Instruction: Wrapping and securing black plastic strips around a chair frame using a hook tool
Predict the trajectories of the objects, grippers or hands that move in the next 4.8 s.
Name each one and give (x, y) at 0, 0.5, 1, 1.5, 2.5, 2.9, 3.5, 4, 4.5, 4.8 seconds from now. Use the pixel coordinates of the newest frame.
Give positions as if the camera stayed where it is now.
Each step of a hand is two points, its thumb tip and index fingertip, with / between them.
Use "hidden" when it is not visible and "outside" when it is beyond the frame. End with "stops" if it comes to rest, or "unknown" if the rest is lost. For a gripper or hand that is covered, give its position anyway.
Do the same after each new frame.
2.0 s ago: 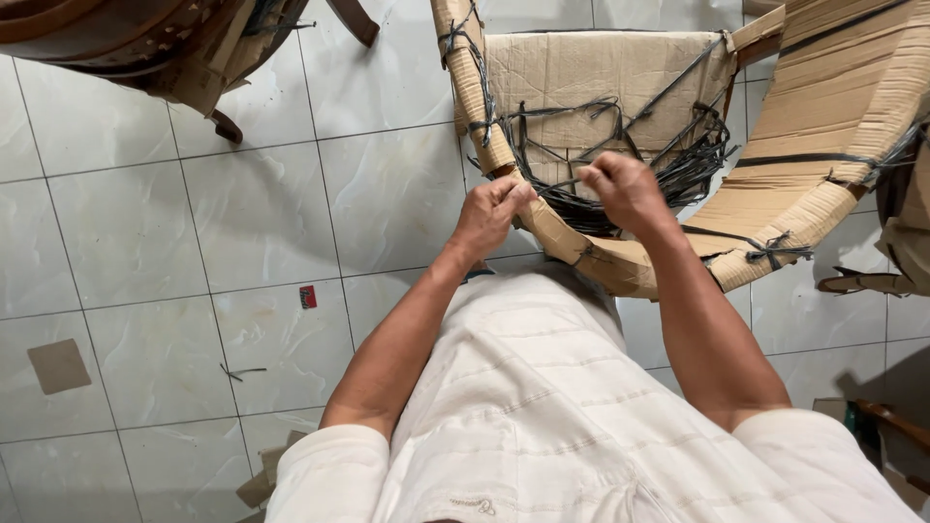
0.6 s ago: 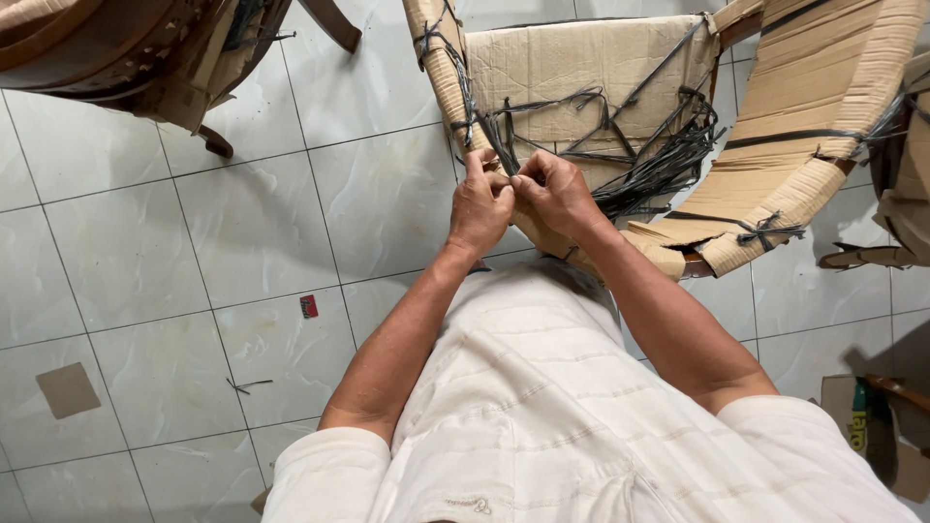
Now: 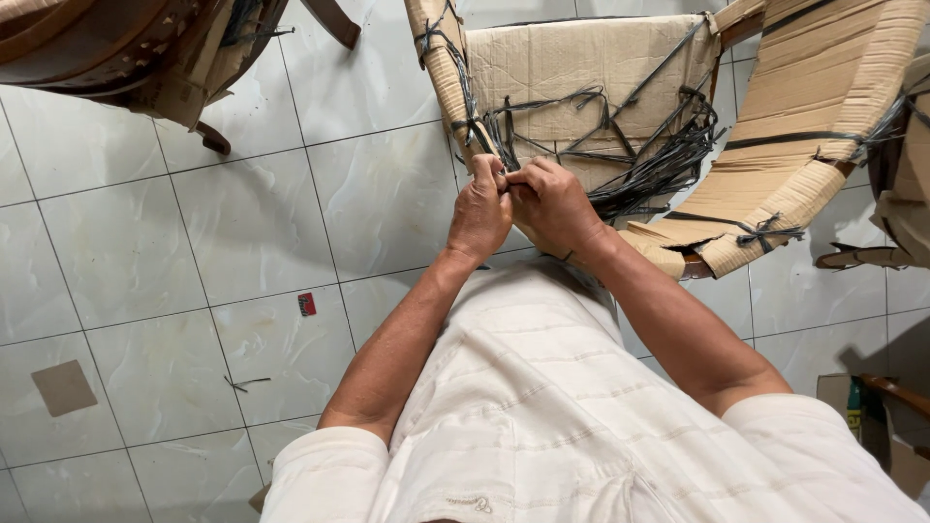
black plastic strip: (501, 171) (513, 185) stops
black plastic strip: hidden hidden hidden hidden hidden hidden (510, 137) (596, 89) (656, 68) (655, 196)
left hand: (505, 197)/(498, 170) (504, 189)/(506, 185) (512, 195)/(506, 194) (502, 210)/(499, 213) (474, 155)/(443, 142) (472, 153)/(446, 141) (482, 146)/(455, 135) (480, 150)/(453, 139) (610, 86)/(604, 95) (682, 141)/(689, 173)
right hand: (516, 189)/(509, 182) (518, 186)/(515, 192) (517, 188)/(516, 189) (527, 173)/(533, 181) (586, 228)/(573, 235) (539, 185)/(532, 186) (517, 152)/(512, 163) (628, 85)/(616, 97) (734, 100)/(705, 110) (657, 223)/(641, 226)

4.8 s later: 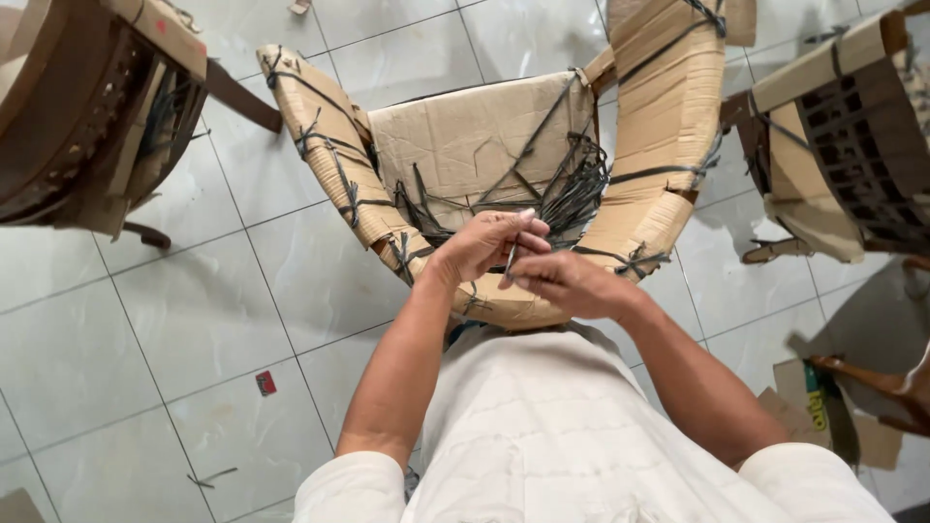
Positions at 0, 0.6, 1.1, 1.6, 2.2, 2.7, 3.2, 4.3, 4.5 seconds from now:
black plastic strip: (513, 254) (536, 248) (443, 280) (433, 274) (624, 253) (637, 241) (549, 318) (449, 358) (495, 320)
left hand: (526, 203)/(545, 227) (526, 286)/(525, 286) (397, 223)/(422, 233) (273, 268)/(309, 268) (618, 289)/(617, 284) (563, 310)/(570, 328) (554, 325)/(553, 319) (419, 371)/(437, 396) (467, 338)/(482, 357)
right hand: (513, 280)/(502, 284) (541, 198)/(522, 190) (483, 293)/(479, 309) (561, 266)/(565, 287) (650, 178)/(634, 207) (720, 121)/(710, 136) (557, 314)/(541, 275) (476, 329)/(476, 332) (522, 295)/(520, 290)

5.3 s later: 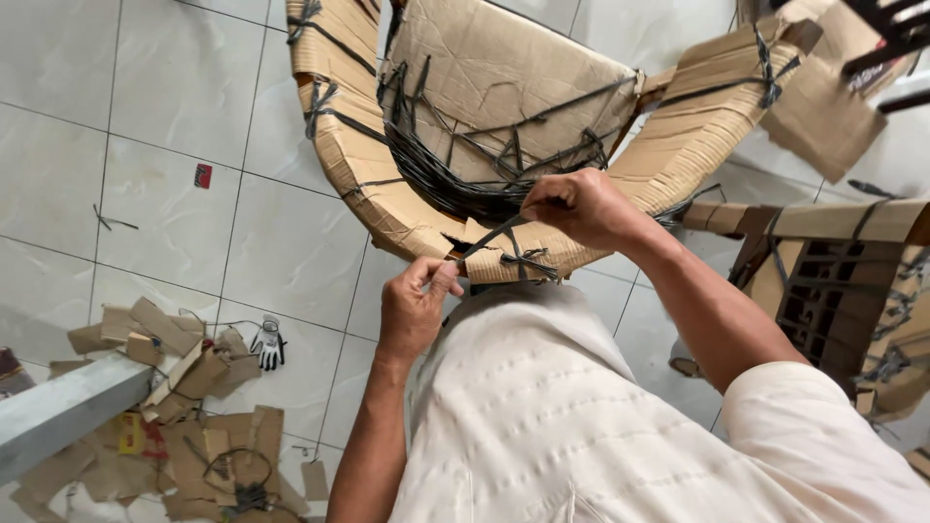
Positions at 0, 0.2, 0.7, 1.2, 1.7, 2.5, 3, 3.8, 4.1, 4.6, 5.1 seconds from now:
black plastic strip: (491, 235) (541, 186) (474, 151) (441, 191) (402, 229) (359, 253) (380, 204) (406, 188) (378, 198) (376, 186) (397, 200)
left hand: (448, 261)/(454, 276) (400, 300)/(413, 306) (398, 343)/(411, 343) (435, 277)/(431, 272) (413, 226)/(419, 226) (296, 286)/(305, 277) (343, 206)/(357, 207) (398, 196)/(406, 201) (371, 196)/(385, 201) (354, 205)/(369, 210) (412, 199)/(419, 191)
right hand: (530, 210)/(528, 207) (561, 169)/(559, 167) (488, 148)/(489, 148) (440, 187)/(442, 190) (436, 192)/(441, 196) (469, 163)/(482, 173) (385, 192)/(398, 195) (404, 165)/(412, 183) (368, 183)/(380, 190) (396, 167)/(389, 163) (382, 203)/(371, 193)

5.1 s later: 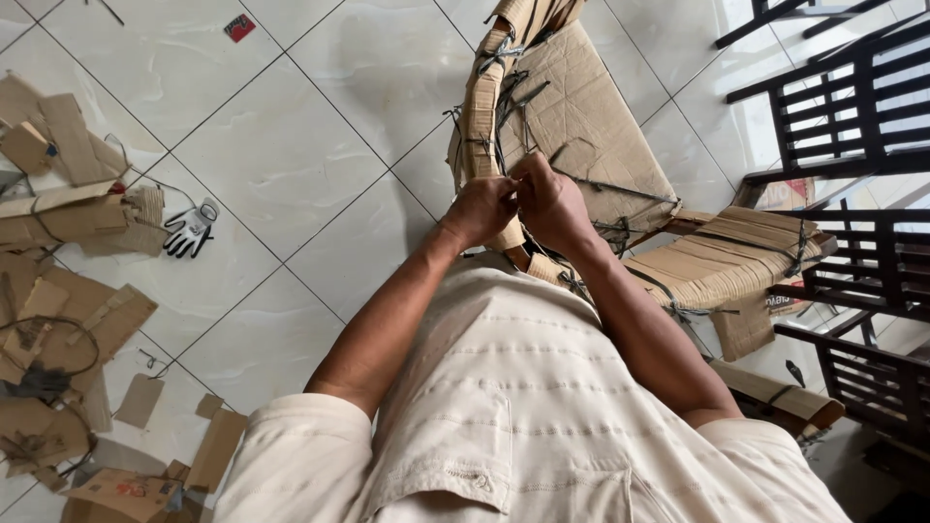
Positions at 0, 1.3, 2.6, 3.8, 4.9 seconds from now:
black plastic strip: (516, 189) (494, 166) (487, 172) (486, 190) (504, 185)
left hand: (519, 195)/(525, 193) (503, 170)/(500, 184) (489, 150)/(484, 169) (484, 198)/(481, 201) (479, 168)/(487, 181)
right hand: (515, 183)/(514, 169) (506, 189)/(499, 159) (488, 189)/(491, 177) (491, 187)/(487, 188) (522, 183)/(526, 189)

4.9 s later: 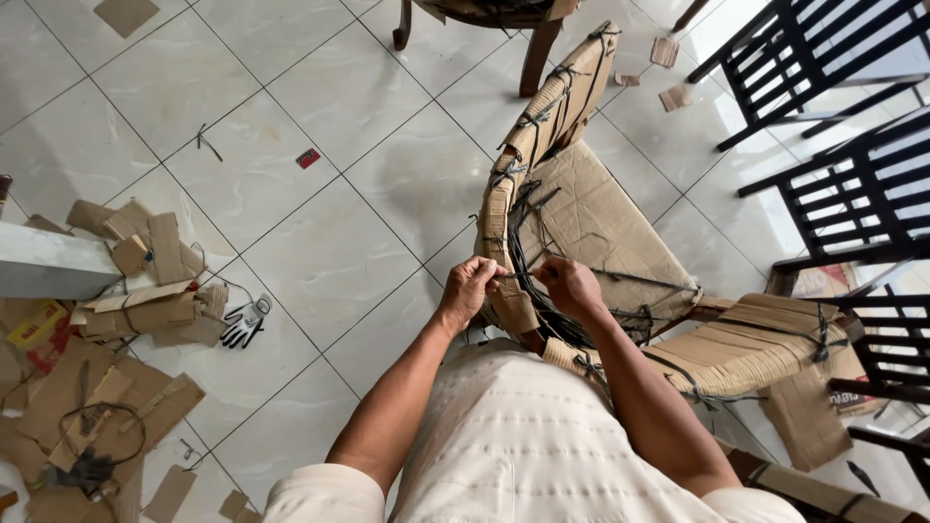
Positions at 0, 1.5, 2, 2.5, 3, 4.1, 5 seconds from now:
black plastic strip: (517, 275) (507, 268) (496, 258) (492, 254) (496, 248) (500, 256) (503, 267)
left hand: (494, 261)/(502, 271) (517, 274)/(515, 275) (512, 262)/(511, 264) (509, 263)/(510, 263) (509, 258)/(496, 251) (498, 276)/(505, 261) (494, 285)/(492, 283)
right hand: (534, 273)/(538, 278) (522, 256)/(515, 249) (513, 268)/(511, 266) (514, 266)/(511, 255) (514, 272)/(513, 267) (509, 275)/(505, 278) (509, 269)/(510, 270)

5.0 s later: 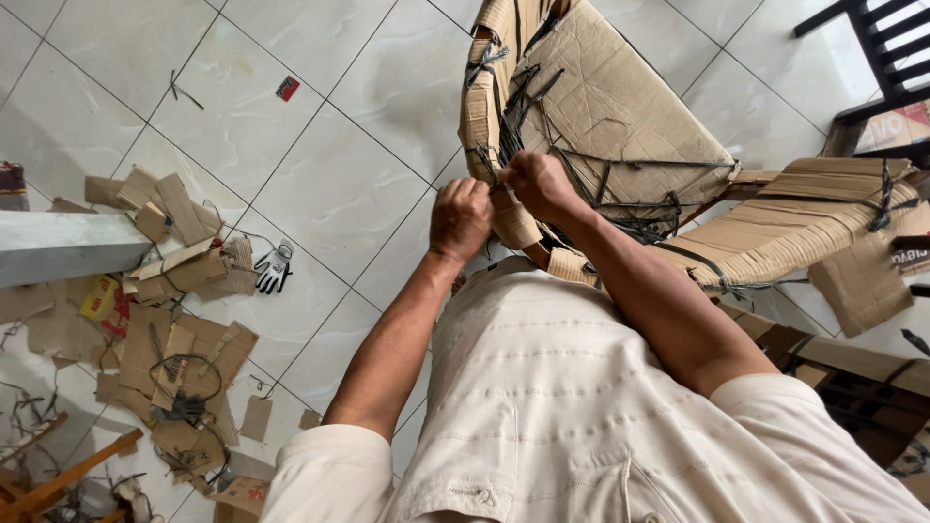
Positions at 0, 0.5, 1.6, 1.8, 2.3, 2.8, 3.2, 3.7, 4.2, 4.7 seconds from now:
black plastic strip: hidden hidden (536, 177) (542, 167) (610, 90) (600, 205) (610, 216) (660, 225) (656, 246) (718, 174)
left hand: (486, 199)/(483, 198) (492, 166)/(452, 143) (482, 155)/(448, 134) (483, 156)/(448, 134) (484, 155)/(449, 133) (558, 152)/(585, 166) (467, 170)/(488, 191) (468, 188)/(487, 206) (401, 201)/(424, 214) (465, 183)/(475, 186)
right hand: (498, 179)/(501, 179) (546, 204)/(546, 213) (531, 186)/(534, 188) (545, 176)/(545, 178) (633, 105)/(616, 118) (615, 206)/(601, 217) (752, 202)/(742, 227) (904, 210)/(895, 222) outside outside

